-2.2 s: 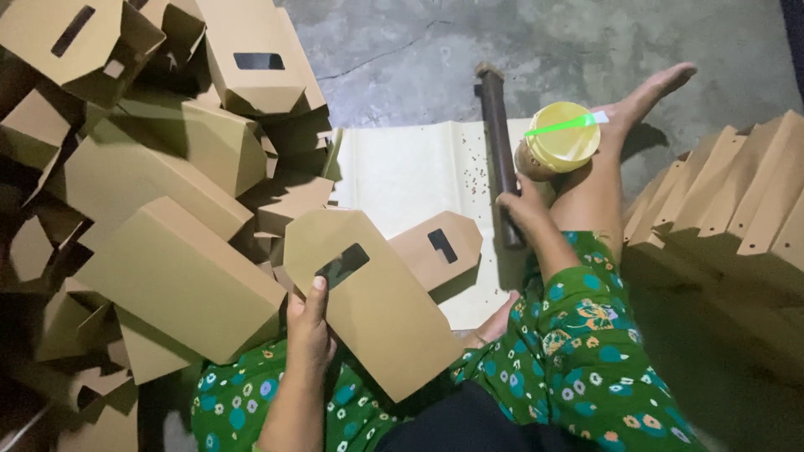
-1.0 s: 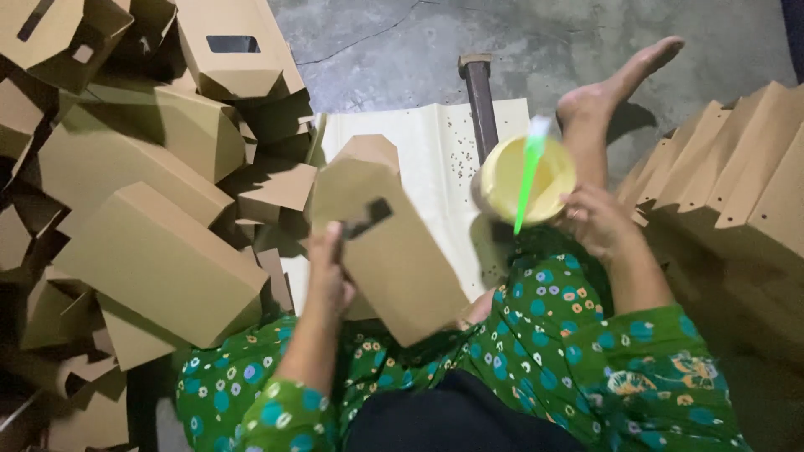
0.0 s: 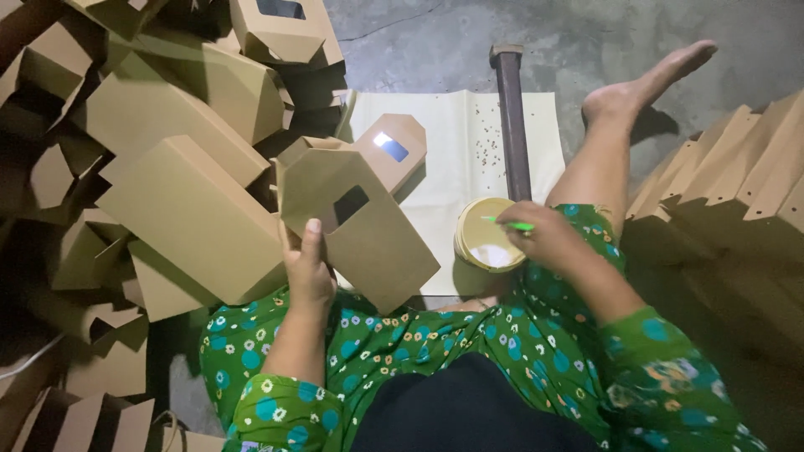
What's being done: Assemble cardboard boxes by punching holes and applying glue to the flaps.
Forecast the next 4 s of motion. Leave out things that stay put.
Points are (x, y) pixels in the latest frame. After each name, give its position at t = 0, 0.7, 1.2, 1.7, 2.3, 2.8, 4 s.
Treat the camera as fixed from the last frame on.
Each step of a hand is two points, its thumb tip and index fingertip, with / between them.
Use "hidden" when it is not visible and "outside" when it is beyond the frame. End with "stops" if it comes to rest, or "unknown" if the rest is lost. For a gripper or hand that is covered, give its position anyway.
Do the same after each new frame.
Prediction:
brown cardboard box with window: (356, 226) (485, 289) (537, 349) (531, 344) (514, 347) (467, 354) (452, 336)
green glue brush: (513, 226) (724, 223) (699, 327) (642, 315) (661, 320) (667, 355) (632, 266)
left hand: (316, 220)/(285, 199) (457, 331)/(437, 258) (517, 373)/(508, 293) (513, 372)/(503, 295) (492, 367)/(484, 292) (438, 374)/(433, 300) (418, 367)/(399, 289)
right hand: (508, 229)/(501, 222) (780, 233)/(786, 223) (685, 332)/(655, 330) (633, 324)/(617, 309) (652, 321)/(627, 319) (646, 365)/(626, 357) (668, 261)/(645, 261)

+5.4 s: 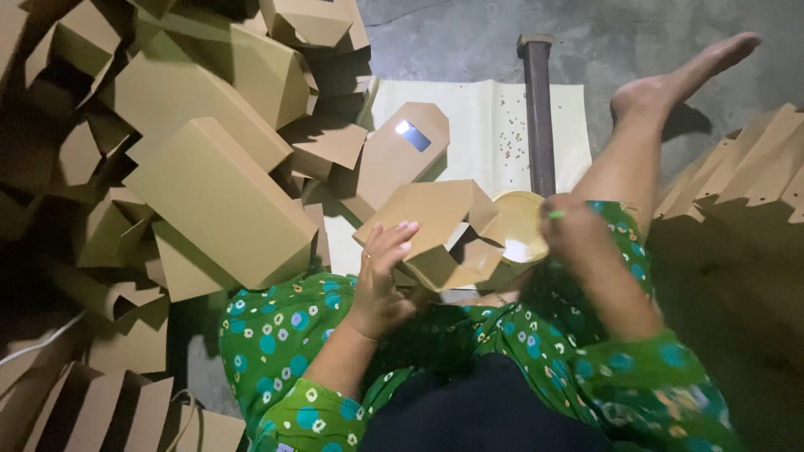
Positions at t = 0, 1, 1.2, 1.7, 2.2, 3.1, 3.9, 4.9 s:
green glue brush: (553, 216) (593, 280) (588, 282) (623, 270) (613, 251) (593, 264) (592, 254) (610, 260)
left hand: (442, 277)/(411, 246) (443, 287)/(458, 286) (443, 286)/(458, 286) (432, 285)/(445, 283) (450, 303)/(439, 277) (439, 283)/(457, 284) (441, 287)/(456, 284) (429, 282)/(443, 276)
right hand: (538, 213)/(555, 220) (578, 280)/(578, 281) (568, 274)/(566, 273) (612, 261)/(600, 262) (647, 239)/(634, 240) (577, 258)/(570, 259) (574, 247)/(569, 250) (596, 253)/(581, 250)

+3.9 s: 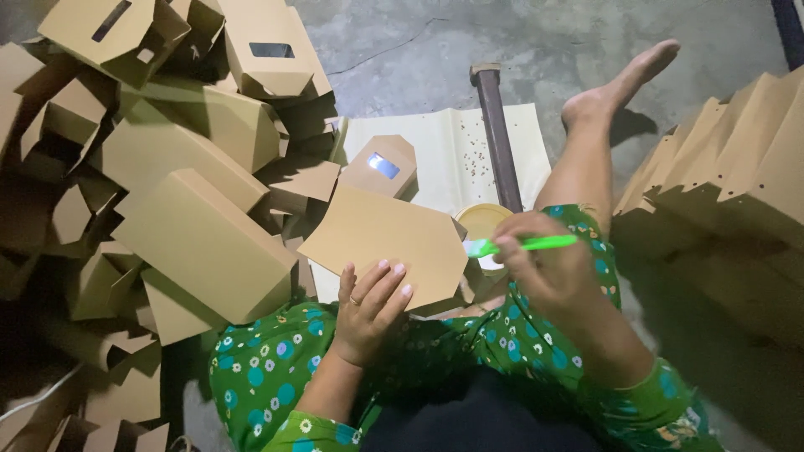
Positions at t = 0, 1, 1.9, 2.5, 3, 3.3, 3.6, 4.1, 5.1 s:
brown cardboard box with window: (387, 246) (377, 247) (374, 247) (373, 245) (373, 244) (372, 245) (373, 246) (370, 245) (385, 243)
green glue brush: (519, 245) (535, 249) (522, 286) (546, 286) (521, 295) (514, 297) (526, 291) (524, 274) (562, 223)
left hand: (405, 296)/(414, 290) (394, 293)/(402, 284) (398, 287)/(392, 272) (396, 286)/(392, 270) (383, 282)/(387, 274) (384, 286)/(385, 274) (383, 283)/(387, 274) (392, 284)/(390, 267) (399, 278)/(392, 258)
right hand: (502, 241)/(501, 244) (522, 243)/(512, 243) (519, 283)/(516, 288) (541, 284)/(532, 284) (522, 306)/(507, 302) (516, 309)/(501, 306) (529, 302)/(513, 301) (528, 278)/(513, 279) (550, 228)/(542, 231)

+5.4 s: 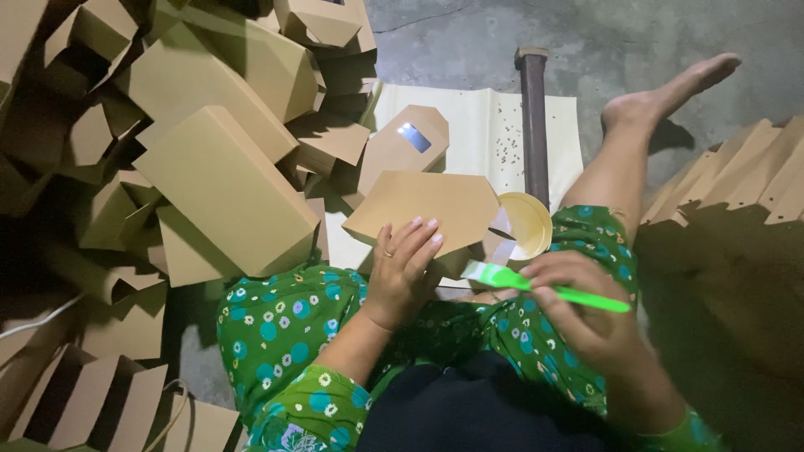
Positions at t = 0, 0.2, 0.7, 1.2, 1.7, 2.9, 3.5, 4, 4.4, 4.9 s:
brown cardboard box with window: (425, 217) (423, 216) (420, 218) (423, 216) (419, 218) (415, 215) (414, 212) (402, 260) (440, 263) (440, 263)
brown cardboard box with window: (402, 146) (402, 146) (402, 146) (402, 146) (402, 146) (402, 146) (402, 146) (402, 146) (402, 146) (418, 153)
green glue brush: (545, 288) (545, 287) (527, 302) (524, 283) (565, 271) (540, 277) (586, 260) (518, 225) (512, 229) (532, 235)
left hand: (435, 258)/(438, 241) (434, 258)/(438, 244) (430, 257)/(436, 242) (443, 266)/(455, 252) (430, 262)/(437, 246) (427, 256)/(425, 230) (420, 259)/(423, 228) (445, 283)/(465, 248) (455, 190)/(447, 164) (423, 121)/(413, 113)
right hand: (540, 293)/(529, 288) (541, 294)/(535, 290) (522, 307)/(516, 300) (518, 282)/(506, 284) (557, 276)/(542, 271) (543, 280)/(534, 278) (580, 259)/(571, 254) (519, 227)/(514, 220) (517, 230)/(517, 226) (543, 244)/(530, 221)

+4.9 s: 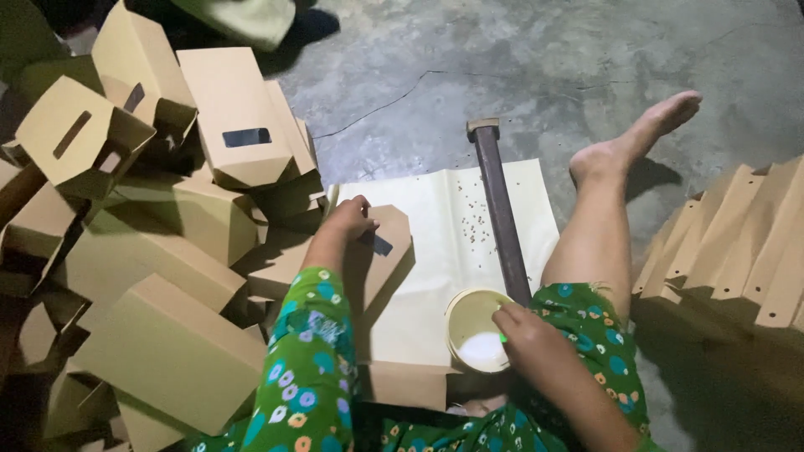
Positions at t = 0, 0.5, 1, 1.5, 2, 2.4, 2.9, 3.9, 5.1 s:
brown cardboard box with window: (374, 257) (363, 313) (344, 438) (297, 436) (286, 433) (282, 441) (282, 443) (298, 447) (309, 451)
green glue brush: (502, 336) (600, 334) outside outside outside outside outside outside outside
left hand: (375, 223)/(365, 215) (354, 324)/(347, 302) (332, 451)/(314, 439) outside outside outside outside outside outside
right hand: (517, 345)/(497, 321) (613, 335)/(611, 337) outside outside outside outside outside outside outside

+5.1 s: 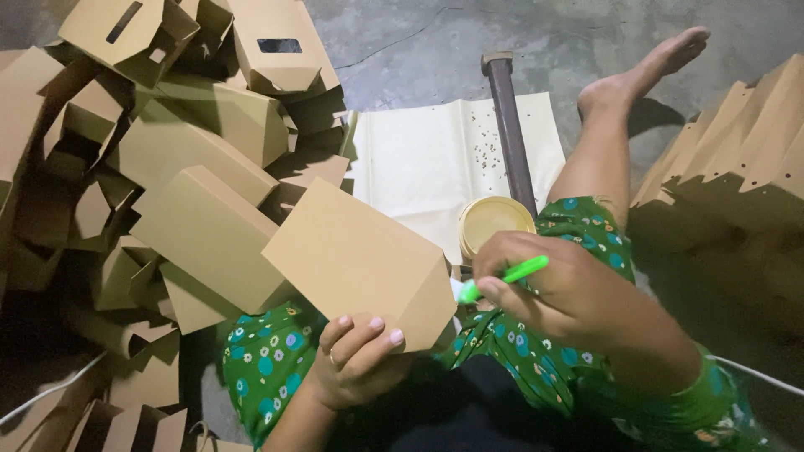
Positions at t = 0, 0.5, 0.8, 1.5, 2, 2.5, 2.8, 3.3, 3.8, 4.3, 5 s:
brown cardboard box with window: (361, 266) (359, 272) (354, 269) (356, 269) (350, 263) (359, 268) (354, 267) (361, 259) (364, 252) (364, 261) (423, 291)
green glue brush: (500, 277) (537, 254) (547, 266) (535, 244) (532, 270) (493, 330) (500, 331) (482, 331) (493, 318) (567, 294) (665, 224)
left hand: (409, 353)/(404, 346) (406, 355)/(387, 349) (400, 348)/(380, 339) (398, 345)/(371, 336) (396, 329)/(403, 322) (386, 322)/(401, 305) (389, 319)/(401, 301) (408, 315)/(417, 301) (417, 315)/(423, 300) (392, 312)/(405, 293) (418, 339)/(387, 272)
right hand: (486, 284)/(482, 288) (529, 254)/(513, 255) (533, 264)/(525, 275) (552, 218)/(546, 233) (537, 260)/(531, 270) (479, 332)/(475, 330) (487, 336)/(482, 336) (471, 337)/(464, 333) (481, 326)/(475, 322) (565, 301)/(553, 298) (721, 247)/(722, 222)

